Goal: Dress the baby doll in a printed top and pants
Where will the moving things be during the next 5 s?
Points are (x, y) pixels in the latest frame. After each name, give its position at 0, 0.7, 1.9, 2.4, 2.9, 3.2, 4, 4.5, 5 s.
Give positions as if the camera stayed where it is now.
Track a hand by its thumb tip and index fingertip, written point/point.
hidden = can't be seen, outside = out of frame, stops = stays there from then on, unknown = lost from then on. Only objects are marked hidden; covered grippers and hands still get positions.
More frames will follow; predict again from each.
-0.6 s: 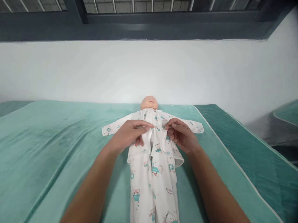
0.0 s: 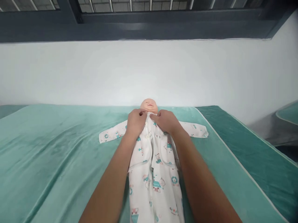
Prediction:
left hand: (146, 112)/(149, 113) (150, 111)/(150, 112) (149, 114)/(148, 115) (148, 115)/(148, 115) (150, 114)/(149, 112) (148, 117)/(148, 112) (145, 116)/(150, 115) (144, 116)/(149, 114) (145, 119)/(149, 117)
right hand: (154, 116)/(159, 121) (154, 112)/(156, 117) (151, 115)/(150, 117) (151, 117)/(149, 118) (150, 117)/(149, 119) (150, 118)/(150, 120) (155, 116)/(150, 117) (159, 116)/(151, 118) (153, 127)/(155, 128)

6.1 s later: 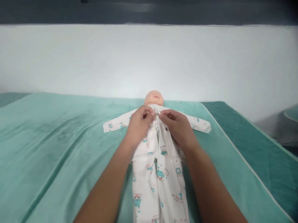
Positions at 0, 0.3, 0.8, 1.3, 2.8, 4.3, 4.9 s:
left hand: (154, 113)/(154, 116) (154, 117)/(153, 119) (157, 115)/(155, 118) (157, 116)/(155, 117) (157, 120)/(155, 118) (159, 129)/(154, 131) (160, 129)/(155, 128)
right hand: (159, 116)/(158, 117) (158, 118)/(157, 117) (158, 119)/(157, 116) (155, 122)/(156, 119) (153, 128)/(155, 120) (155, 121)/(160, 138) (157, 117)/(160, 132)

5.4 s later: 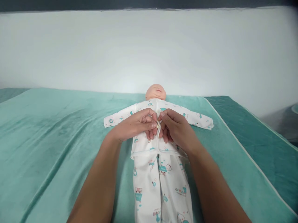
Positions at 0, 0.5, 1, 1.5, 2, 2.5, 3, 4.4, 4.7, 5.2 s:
left hand: (160, 124)/(156, 123) (160, 127)/(154, 125) (160, 127)/(154, 125) (160, 124)/(156, 124) (157, 128)/(155, 124) (154, 129)/(154, 123) (154, 129)/(152, 124) (145, 106)/(147, 103) (156, 109)/(160, 100) (157, 107)/(159, 100)
right hand: (160, 112)/(161, 123) (159, 115)/(160, 125) (158, 115)/(160, 126) (159, 115)/(160, 125) (159, 116)/(159, 125) (158, 116)/(158, 126) (158, 116)/(158, 125) (158, 122)/(175, 134) (171, 110)/(170, 118) (160, 111)/(157, 103)

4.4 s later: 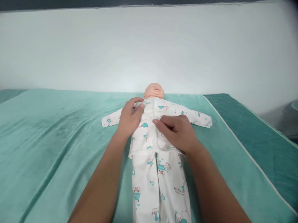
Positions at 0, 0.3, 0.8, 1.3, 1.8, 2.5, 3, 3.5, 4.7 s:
left hand: (142, 105)/(145, 102) (153, 108)/(157, 99) (154, 106)/(156, 99) (154, 108)/(160, 103) (150, 110)/(156, 111) (152, 113)/(157, 106) (118, 125)/(121, 110) unknown
right hand: (155, 122)/(173, 133) (168, 108)/(167, 117) (157, 110)/(154, 102) unknown

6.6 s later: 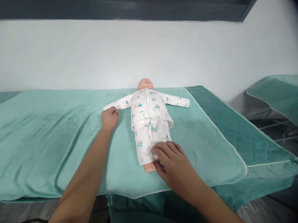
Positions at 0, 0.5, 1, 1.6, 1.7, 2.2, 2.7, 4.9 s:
right hand: (158, 160)/(151, 155) (156, 167)/(148, 165) (172, 164)/(168, 155) (166, 172)/(163, 164) (162, 173)/(157, 163) (165, 161)/(164, 157) (156, 105)/(161, 95) (177, 116)/(178, 116)

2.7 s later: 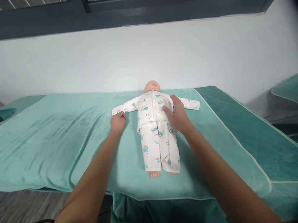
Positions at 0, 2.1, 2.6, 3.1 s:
bundled white baby clothes: hidden outside outside (169, 147)
right hand: (162, 108)/(168, 98) (185, 120)/(186, 120) (158, 158)/(155, 127) (168, 152)/(168, 109)

